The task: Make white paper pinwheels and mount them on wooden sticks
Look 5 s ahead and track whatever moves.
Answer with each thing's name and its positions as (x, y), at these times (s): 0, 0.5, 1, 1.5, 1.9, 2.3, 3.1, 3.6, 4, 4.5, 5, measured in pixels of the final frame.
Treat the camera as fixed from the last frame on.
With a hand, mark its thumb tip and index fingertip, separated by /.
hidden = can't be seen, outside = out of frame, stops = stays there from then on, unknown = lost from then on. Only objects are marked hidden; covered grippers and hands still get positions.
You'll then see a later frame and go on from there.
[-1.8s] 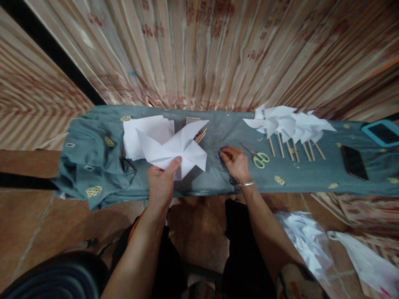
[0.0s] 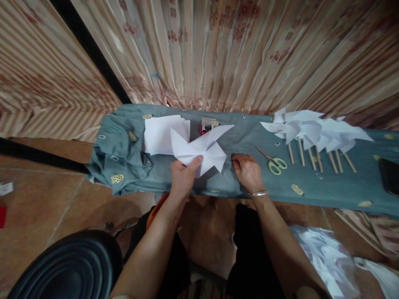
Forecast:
white paper pinwheel: (201, 153) (217, 157) (232, 161) (231, 163) (232, 163) (232, 163) (229, 164) (225, 163) stops
small metal thumbtack: hidden (241, 165) (234, 167) (233, 169) (233, 169) (233, 170) (230, 170) (227, 168) (229, 169) hidden hidden
left hand: (205, 156)/(202, 154) (217, 162)/(215, 161) (230, 166)/(231, 167) (230, 167)/(230, 169) (231, 169)/(230, 173) (230, 169)/(228, 172) (227, 169)/(226, 172) (224, 168)/(224, 166) (227, 171)/(225, 166) stops
right hand: (235, 162)/(230, 160) (242, 168)/(244, 165) (235, 171)/(235, 169) (234, 173)/(235, 169) (235, 173)/(236, 170) (235, 173)/(236, 170) (232, 173)/(232, 172) (229, 172)/(227, 171) (229, 171)/(229, 171) (229, 172)/(238, 153) (229, 171)/(243, 149)

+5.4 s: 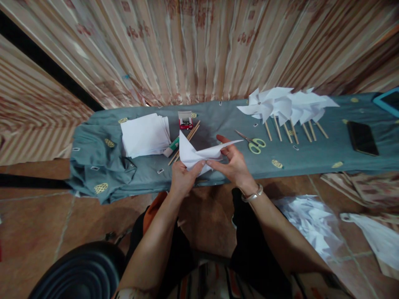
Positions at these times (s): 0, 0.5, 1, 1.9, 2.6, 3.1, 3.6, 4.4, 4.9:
white paper pinwheel: (202, 155) (203, 157) (203, 158) (204, 157) (204, 157) (208, 159) (216, 163) (220, 168) (217, 169)
wooden stick: (188, 140) (188, 140) (188, 140) (188, 140) (188, 140) (188, 140) (188, 140) (189, 137) (200, 136)
left hand: (206, 161)/(205, 158) (204, 162)/(204, 161) (204, 161)/(203, 159) (203, 159)/(202, 158) (203, 160)/(202, 158) (209, 165)/(209, 162) (192, 150)/(195, 143) (191, 136)/(193, 134) (202, 132)/(203, 133)
right hand: (205, 162)/(214, 138) (206, 162)/(213, 140) (207, 161)/(211, 141) (204, 161)/(208, 145) (204, 159)/(208, 146) (208, 160)/(213, 147) (222, 165)/(223, 151) (227, 170)/(226, 155) (224, 171)/(224, 154)

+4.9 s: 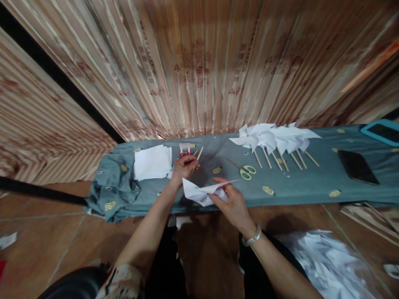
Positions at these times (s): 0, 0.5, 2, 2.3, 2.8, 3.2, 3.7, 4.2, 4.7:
white paper pinwheel: (206, 192) (200, 189) (223, 180) (220, 179) (218, 179) (221, 179) (220, 175) (210, 173) (206, 177)
wooden stick: (195, 164) (190, 166) (203, 169) (202, 170) (202, 171) (203, 171) (203, 171) hidden hidden
left hand: (197, 161)/(198, 161) (197, 160)/(198, 157) (213, 168)/(210, 167) (211, 168)/(209, 167) (210, 170)/(209, 169) (209, 171)/(210, 170) (211, 172)/(210, 171) (210, 179)/(206, 175) (205, 184)/(203, 180)
right hand: (211, 194)/(213, 179) (208, 192)/(209, 163) (227, 177)/(230, 154) (222, 178)/(228, 151) (220, 179)/(226, 152) (223, 178)/(229, 151) (222, 170)/(227, 153) (213, 170)/(217, 160) (207, 176)/(210, 167)

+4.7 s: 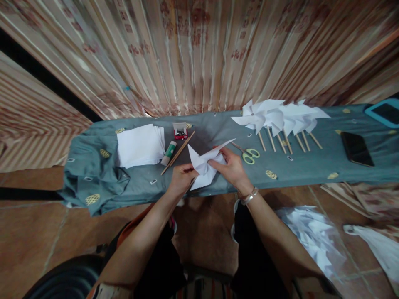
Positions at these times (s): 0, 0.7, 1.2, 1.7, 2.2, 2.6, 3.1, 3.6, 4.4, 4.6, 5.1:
white paper pinwheel: (207, 164) (207, 167) (207, 167) (213, 163) (211, 167) (207, 171) (203, 173) (203, 172) (205, 173) stops
wooden stick: hidden (193, 189) (192, 191) (202, 182) (200, 190) (198, 196) (195, 198) (195, 201) (198, 202) stops
left hand: (206, 172)/(203, 167) (204, 178)/(203, 174) (205, 178)/(203, 175) (208, 177)/(207, 181) (207, 188)/(205, 191) (205, 194)/(205, 195) (201, 194)/(204, 195) (202, 195)/(203, 195) stops
right hand: (208, 162)/(211, 152) (209, 165)/(210, 156) (208, 165)/(209, 156) (215, 160)/(216, 152) (213, 164)/(212, 159) (207, 170)/(209, 167) (203, 173)/(207, 171) (204, 171)/(212, 168) (205, 172)/(215, 167) (206, 175)/(215, 168) (205, 176)/(213, 167)

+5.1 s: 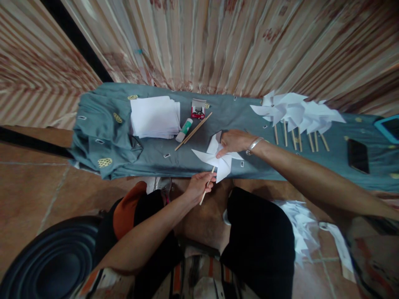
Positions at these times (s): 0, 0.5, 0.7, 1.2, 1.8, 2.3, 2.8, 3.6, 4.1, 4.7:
white paper pinwheel: (216, 156) (215, 156) (215, 156) (217, 156) (217, 155) (216, 154) (216, 155) (216, 153) (223, 144) (232, 116)
wooden stick: (208, 181) (209, 181) (209, 181) (212, 180) (212, 179) (211, 179) (211, 180) (210, 178) (217, 172) (227, 149)
small metal thumbtack: hidden hidden hidden hidden hidden hidden hidden hidden (224, 144) (233, 116)
left hand: (215, 173)/(217, 175) (217, 173)/(216, 177) (218, 174)/(216, 178) (220, 173)/(218, 178) (218, 174)/(218, 178) (218, 172)/(216, 178) (218, 172)/(214, 179) (218, 169)/(214, 178) (224, 163)/(220, 173) (234, 143)/(231, 151)
right hand: (217, 158)/(225, 151) (215, 158)/(226, 153) (216, 158)/(229, 155) (218, 158)/(234, 156) (218, 157)/(233, 154) (217, 157)/(232, 153) (215, 157)/(231, 155) (215, 155)/(230, 156) (232, 133)/(243, 147) (245, 144)/(236, 155)

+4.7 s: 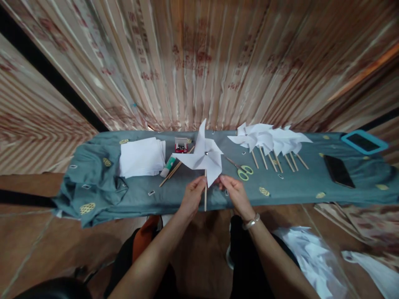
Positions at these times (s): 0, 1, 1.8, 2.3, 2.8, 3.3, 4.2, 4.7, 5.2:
white paper pinwheel: (206, 154) (214, 149) (225, 151) (223, 152) (225, 154) (219, 151) (219, 150) (216, 150) (219, 152)
wooden stick: (206, 184) (212, 170) (215, 175) (214, 179) (214, 181) (212, 176) stops
small metal thumbtack: (206, 154) (215, 149) (225, 151) (224, 152) (226, 154) (219, 151) (219, 150) (216, 150) (219, 152)
left hand: (210, 177)/(211, 184) (213, 180)/(211, 177) (216, 184)/(215, 179) stops
right hand: (222, 176)/(218, 187) (218, 181)/(215, 178) (232, 178)/(228, 173) (253, 165)/(251, 163) (253, 164)/(253, 161) (240, 170)/(238, 169) (220, 179)/(218, 182) (223, 184)/(220, 183) (231, 174)/(230, 169)

